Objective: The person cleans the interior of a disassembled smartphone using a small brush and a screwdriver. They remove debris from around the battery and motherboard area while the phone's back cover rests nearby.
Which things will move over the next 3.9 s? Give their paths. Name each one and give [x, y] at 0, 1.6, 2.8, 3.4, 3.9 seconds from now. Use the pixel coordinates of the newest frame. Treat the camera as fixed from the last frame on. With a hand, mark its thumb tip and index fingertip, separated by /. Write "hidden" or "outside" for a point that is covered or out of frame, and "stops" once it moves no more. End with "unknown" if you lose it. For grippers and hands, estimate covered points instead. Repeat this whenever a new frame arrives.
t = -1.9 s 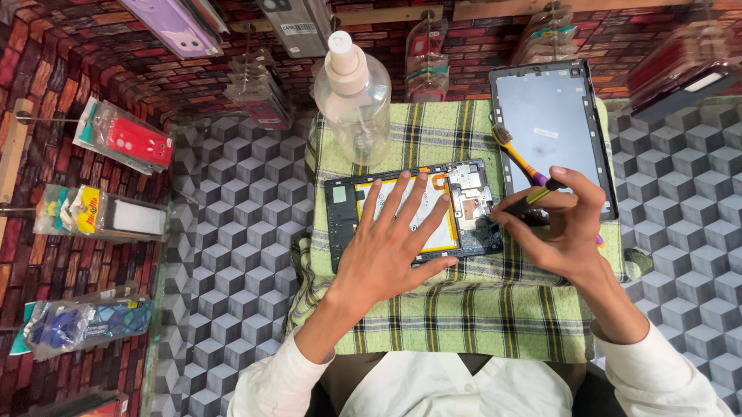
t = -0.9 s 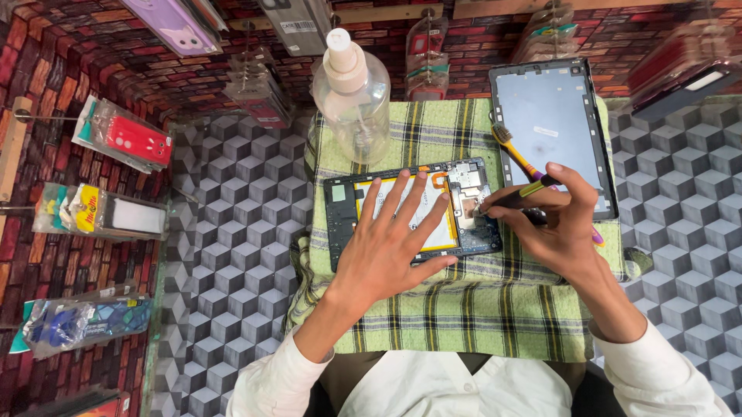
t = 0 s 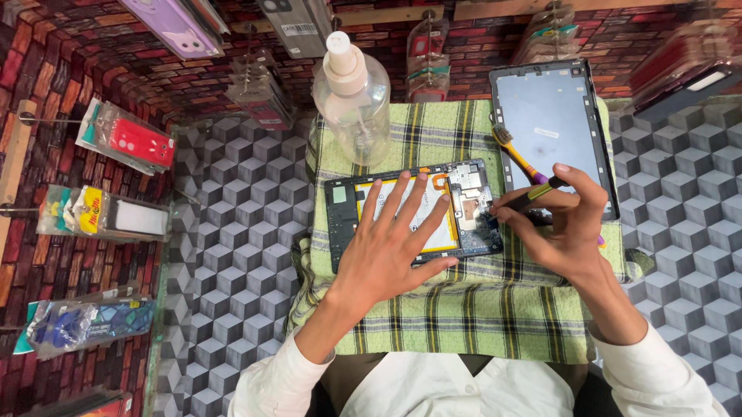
black and yellow-green screwdriver: [526, 199] [524, 203] [512, 208] stops
right hand: [508, 211]/[555, 169] [504, 217]/[552, 175] [495, 225]/[536, 183] stops

